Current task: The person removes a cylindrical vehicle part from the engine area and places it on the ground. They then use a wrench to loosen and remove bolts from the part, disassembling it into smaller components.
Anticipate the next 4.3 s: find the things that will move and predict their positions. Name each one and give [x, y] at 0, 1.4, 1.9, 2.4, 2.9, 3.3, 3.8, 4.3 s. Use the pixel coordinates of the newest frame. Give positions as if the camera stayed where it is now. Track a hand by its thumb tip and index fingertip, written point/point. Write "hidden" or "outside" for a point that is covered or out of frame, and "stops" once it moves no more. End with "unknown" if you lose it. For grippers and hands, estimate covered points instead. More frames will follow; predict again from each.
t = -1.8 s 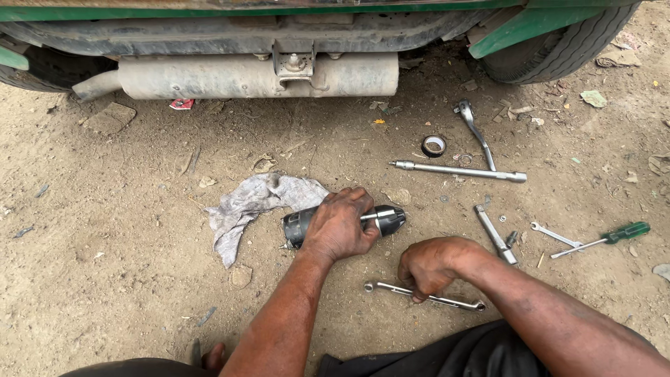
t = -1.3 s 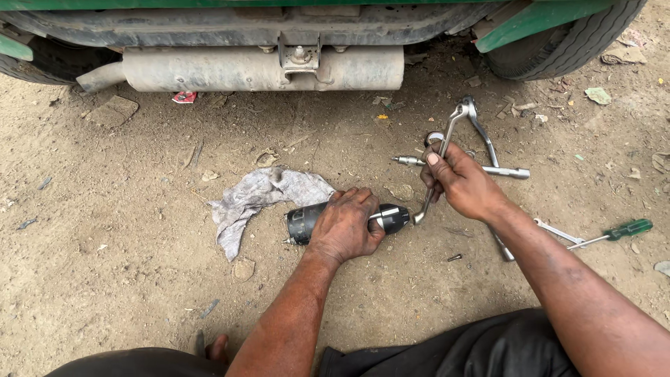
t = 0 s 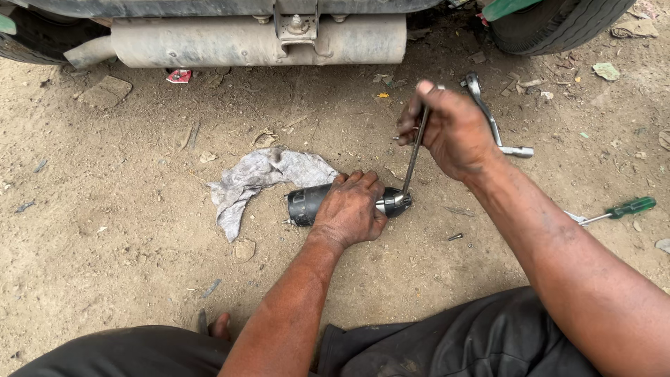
long offset ring wrench: [418, 143] [431, 141] [439, 148] [416, 137] [406, 148] [397, 154] [409, 259] [379, 347]
short socket with screwdriver bit: [389, 201] [389, 202] [402, 217] [382, 203] stops
left hand: [374, 215]/[380, 189] [380, 209]/[379, 196] [380, 218]/[377, 186] [373, 215]/[376, 196] [374, 221]/[375, 204] stops
right hand: [420, 94]/[414, 126] [422, 125]/[423, 117] [419, 116]/[415, 127] [402, 97]/[406, 102] [401, 133]/[398, 143] [390, 139]/[392, 147] [415, 268]/[427, 272] [391, 225]/[411, 240]

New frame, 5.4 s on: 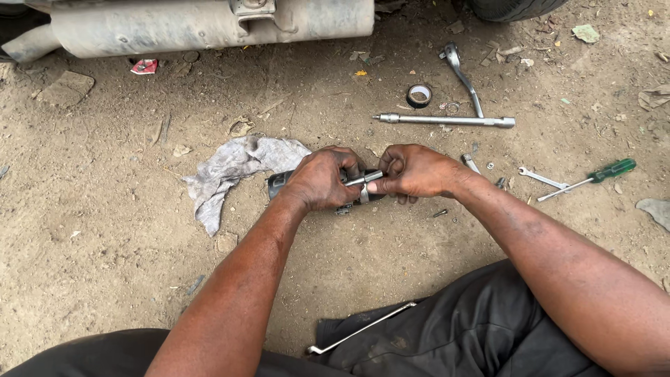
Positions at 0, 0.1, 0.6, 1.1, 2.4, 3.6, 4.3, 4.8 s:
short socket with screwdriver bit: [365, 179] [365, 176] [366, 179] [365, 177] [361, 183] [363, 180] [391, 160] [436, 134]
left hand: [359, 199]/[356, 180] [359, 196]/[353, 180] [355, 200]/[355, 175] [354, 201]/[351, 178] [355, 204]/[354, 180] [358, 200]/[358, 171] [376, 183]/[373, 174] [415, 226]/[420, 188]
right hand: [372, 177]/[384, 180] [379, 168]/[394, 182] [379, 167]/[394, 182] [374, 173]/[389, 183] [372, 176]/[384, 186] [378, 177]/[384, 177] [410, 139]/[405, 146] [448, 109]/[443, 123]

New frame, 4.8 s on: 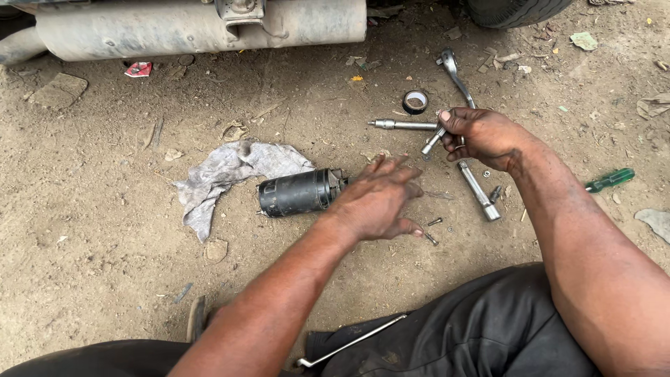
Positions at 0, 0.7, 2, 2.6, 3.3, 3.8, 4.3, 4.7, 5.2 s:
black cylindrical starter motor: [319, 192] [345, 188] [335, 191] stops
long offset ring wrench: [353, 341] [353, 341] [353, 341] [353, 341] [352, 318] [416, 113] [401, 114] [401, 112] [386, 107]
short socket with screwdriver bit: [433, 141] [402, 170] [384, 160] [347, 175] [357, 175] stops
left hand: [410, 236]/[416, 196] [335, 216]/[323, 171] [325, 238]/[336, 158] [344, 192]/[344, 173] [346, 184]/[343, 172] [337, 185]/[350, 171] [345, 186]/[349, 173] [333, 190]/[351, 173] [356, 187]/[355, 168]
right hand: [446, 117]/[441, 131] [382, 201]/[375, 162] [389, 150]/[383, 137] [355, 166]/[360, 170] [368, 325]/[365, 316] [405, 117]/[402, 119] [393, 114]/[390, 118] [391, 118]/[390, 125] [417, 30]/[393, 75]

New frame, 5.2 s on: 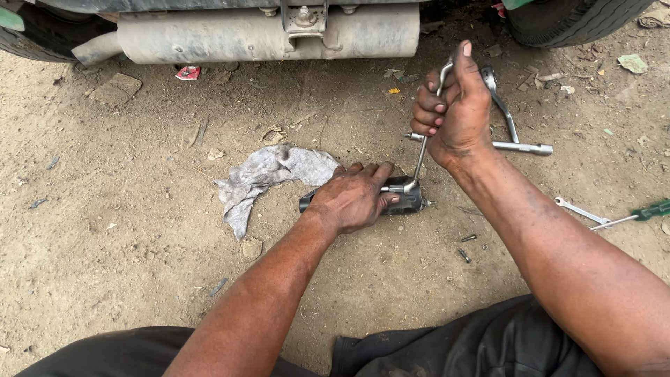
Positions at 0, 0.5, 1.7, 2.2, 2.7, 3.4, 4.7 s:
long offset ring wrench: [431, 120] [415, 228] [392, 337] stops
short socket with screwdriver bit: [394, 188] [399, 186] [383, 178] [380, 187] stops
left hand: [390, 197]/[388, 179] [394, 190]/[392, 188] [380, 206]/[379, 180] [380, 205]/[376, 186] [372, 199]/[375, 186] [371, 196]/[369, 184] [369, 198]/[369, 184]
right hand: [469, 48]/[438, 90] [393, 249]/[420, 246] [400, 184]/[401, 183] [394, 185]/[395, 192] [393, 186]/[399, 190] [396, 191]/[403, 186] [390, 199]/[393, 184]

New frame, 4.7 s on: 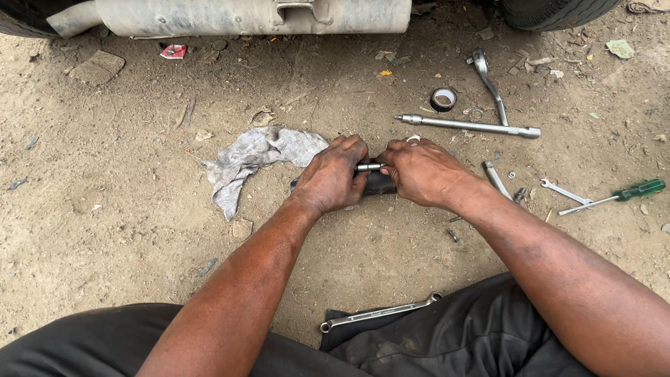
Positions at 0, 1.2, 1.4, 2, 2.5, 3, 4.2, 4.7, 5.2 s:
black cylindrical starter motor: [353, 181] [351, 185] [352, 181] [351, 182] [354, 183] [355, 181] [358, 178] [357, 169] [366, 187]
short socket with screwdriver bit: [370, 167] [368, 167] [370, 164] [371, 166] [374, 167] [374, 165] [445, 148] [414, 160] [426, 162]
left hand: [360, 179]/[361, 165] [365, 177]/[364, 161] [362, 180]/[360, 161] [366, 181]/[364, 166] [368, 178]/[367, 164] [366, 179]/[365, 161] [356, 221]/[359, 149] [342, 194]/[331, 147] [372, 208]/[367, 162]
right hand: [381, 181]/[384, 166] [383, 178]/[380, 151] [382, 178]/[382, 160] [384, 178]/[385, 158] [380, 180]/[381, 155] [387, 176]/[385, 158] [444, 165]/[438, 150] [392, 192]/[400, 154] [417, 183]/[421, 159]

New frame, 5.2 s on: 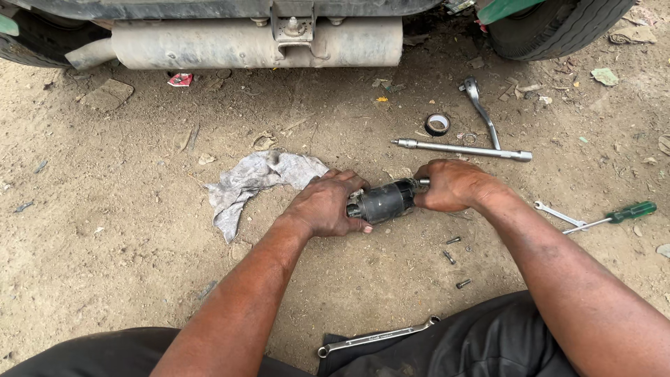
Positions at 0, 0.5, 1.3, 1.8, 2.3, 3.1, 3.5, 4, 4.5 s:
black cylindrical starter motor: [364, 206] [359, 210] [360, 202] [360, 202] [361, 203] [360, 196] stops
long offset ring wrench: [379, 336] [379, 336] [374, 317] [434, 130] [430, 141] [430, 162] [441, 171] [428, 121] [423, 135]
short socket with screwdriver bit: [422, 182] [367, 192] [384, 184] [386, 184] [387, 187] [402, 183] [398, 177] stops
left hand: [370, 227]/[365, 183] [371, 210]/[362, 187] [372, 196]/[373, 183] [372, 197]/[373, 178] [375, 197]/[375, 183] [381, 193]/[393, 177] [385, 200]/[390, 174] [387, 192]/[390, 174] [386, 191]/[389, 179]
right hand: [414, 202]/[418, 180] [379, 191]/[373, 185] [369, 326]/[371, 319] [431, 112]/[434, 115] [423, 130]/[423, 135] [422, 164]/[444, 181] [436, 177]/[445, 200] [436, 64]/[442, 95] [435, 91]/[440, 123]

